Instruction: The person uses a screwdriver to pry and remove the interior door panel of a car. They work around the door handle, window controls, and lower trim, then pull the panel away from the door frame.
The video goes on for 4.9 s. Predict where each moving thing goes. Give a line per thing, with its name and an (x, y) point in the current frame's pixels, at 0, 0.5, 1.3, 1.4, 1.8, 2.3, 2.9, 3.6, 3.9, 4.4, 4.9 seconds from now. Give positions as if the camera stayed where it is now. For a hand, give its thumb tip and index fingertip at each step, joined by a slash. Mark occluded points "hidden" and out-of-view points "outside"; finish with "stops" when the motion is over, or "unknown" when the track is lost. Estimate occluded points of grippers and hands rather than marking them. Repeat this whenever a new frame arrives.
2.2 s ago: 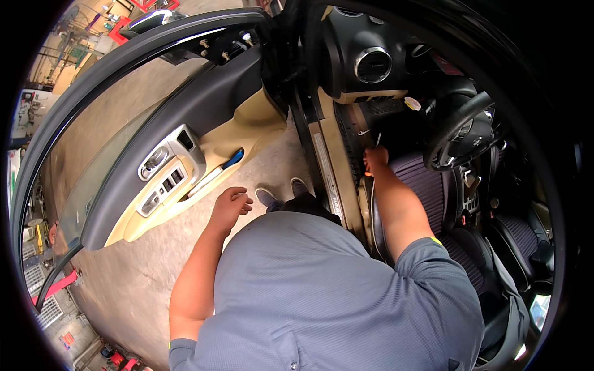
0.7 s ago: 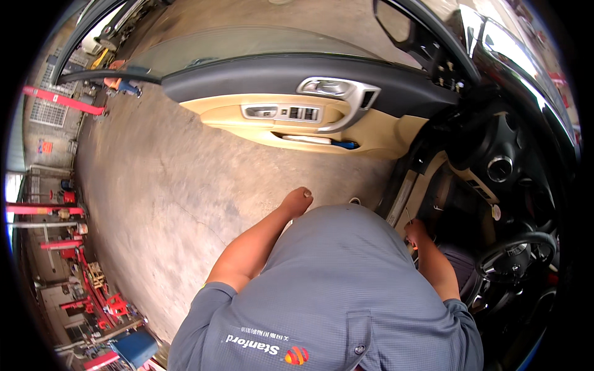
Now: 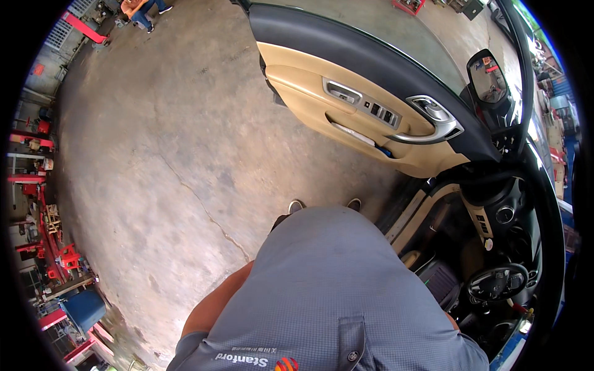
orange and black screwdriver: hidden hidden hidden hidden (375, 210) (373, 187) (399, 179) (405, 176) (417, 179) (436, 180) (393, 170)
left hand: (268, 278)/(267, 274) (269, 274)/(271, 269) (283, 285)/(286, 282) (288, 276)/(290, 273) (282, 242)/(279, 241) (293, 111)/(289, 104) (290, 106)/(291, 103) (294, 113)/(296, 109) (303, 120)/(306, 116) (331, 135)/(336, 133) (363, 152)/(368, 148)
right hand: (379, 267)/(379, 266) (372, 268)/(373, 268) (376, 236)/(378, 237) (378, 228)/(379, 229) (369, 207)/(370, 206) (369, 184)/(369, 182) (402, 174)/(404, 172) (408, 171)/(411, 168) (420, 174)/(425, 169) (442, 171)/(447, 166) (389, 173)/(393, 169)

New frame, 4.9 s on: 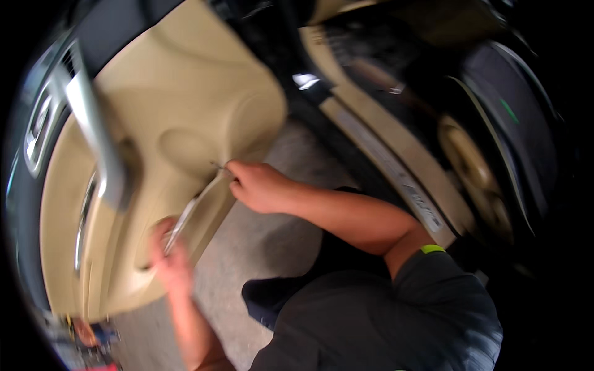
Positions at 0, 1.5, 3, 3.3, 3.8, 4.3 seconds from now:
orange and black screwdriver: (226, 171) (426, 133) (426, 133) (426, 133) hidden hidden
small green screwdriver: (509, 110) hidden (157, 187) (149, 183) (143, 181) (145, 185)
left hand: (175, 235)/(171, 222) (108, 180)/(95, 176) (135, 190)/(101, 161) (139, 191)/(100, 164) (138, 188)/(96, 161) (139, 192)/(99, 165)
right hand: (240, 177)/(238, 167) (366, 96)/(358, 79) (159, 183)/(162, 186) (150, 177)/(151, 180) (144, 175)/(146, 175) (148, 181)/(149, 178)

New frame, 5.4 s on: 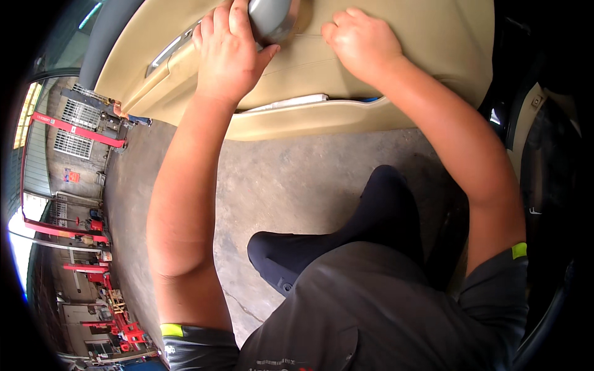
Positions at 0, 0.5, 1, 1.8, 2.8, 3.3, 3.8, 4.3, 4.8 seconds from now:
left hand: (274, 45)/outside (274, 44)/outside (274, 43)/outside (273, 46)/outside (314, 27)/(322, 29) (313, 30)/(321, 32) (310, 31)/(320, 34) (304, 36)/(311, 35) (307, 37)/(313, 33)
right hand: (340, 37)/(336, 34) (337, 34)/(334, 32) (337, 34)/(332, 30) (334, 36)/(332, 32) (345, 38)/(346, 36) (346, 38)/(339, 35) (345, 37)/(338, 34) (330, 17)/(329, 13) (348, 30)/(346, 28)

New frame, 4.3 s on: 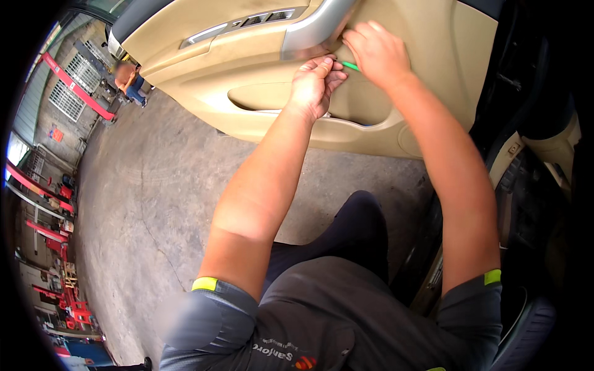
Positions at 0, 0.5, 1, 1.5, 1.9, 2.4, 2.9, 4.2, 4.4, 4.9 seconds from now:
orange and black screwdriver: hidden hidden hidden hidden hidden (485, 280) hidden (393, 167) (330, 132) (306, 126)
small green screwdriver: (347, 64) (346, 56) (344, 67) (356, 80) (381, 126) (391, 182) (503, 235) hidden hidden hidden
small beige plastic screw cover: hidden hidden (320, 57) (319, 58) (319, 69) (377, 170) (498, 229) hidden hidden hidden
left hand: (327, 59)/(333, 59) (329, 60)/(334, 58) (322, 63)/(325, 66) (320, 62)/(321, 66) (321, 76)/(323, 79) (372, 175)/(376, 175) (363, 217)/(366, 214) (361, 198)/(368, 192) (339, 164)/(340, 159) (347, 158)/(338, 155)
right hand: (354, 48)/(354, 46) (363, 63)/(363, 61) (356, 73)/(357, 67) (367, 87)/(371, 85) (381, 136)/(380, 136) (379, 180)/(380, 176) (500, 228)/(497, 234) (404, 157)/(402, 151) (334, 109)/(329, 108) (334, 94)/(321, 98)

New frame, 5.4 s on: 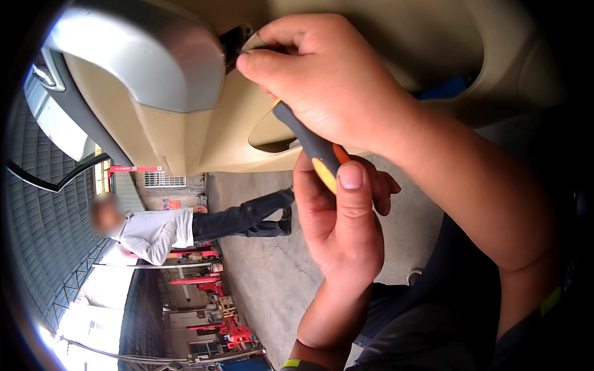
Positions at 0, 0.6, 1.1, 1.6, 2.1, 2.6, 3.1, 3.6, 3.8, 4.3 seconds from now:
orange and black screwdriver: (295, 125) (149, 87) (205, 38) (196, 50) (195, 59) (223, 49) (244, 42) (234, 41) (224, 47) (231, 49)
left hand: (347, 166)/(335, 133) (312, 32)/(311, 44) (311, 9)/(333, 10) outside (262, 24)/(283, 25) (178, 55)/(188, 60) (177, 50)/(191, 53) stops
right hand: (251, 63)/(253, 72) (243, 5)/(254, 15) outside/(327, 7) outside/(382, 6) outside/(316, 16) outside/(330, 0) outside outside outside (341, 1)/(337, 4)

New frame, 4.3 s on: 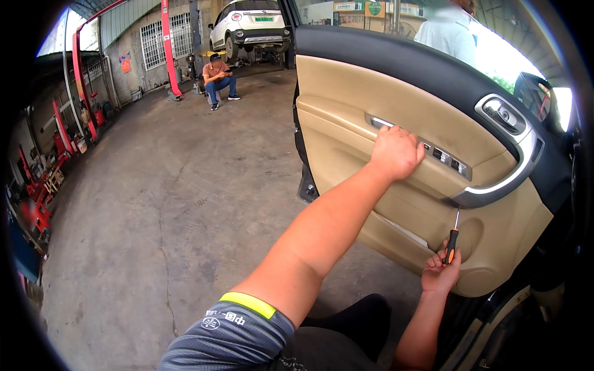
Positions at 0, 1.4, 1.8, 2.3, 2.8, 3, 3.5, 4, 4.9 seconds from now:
left hand: (421, 146)/(410, 148) (451, 223)/(456, 216) stops

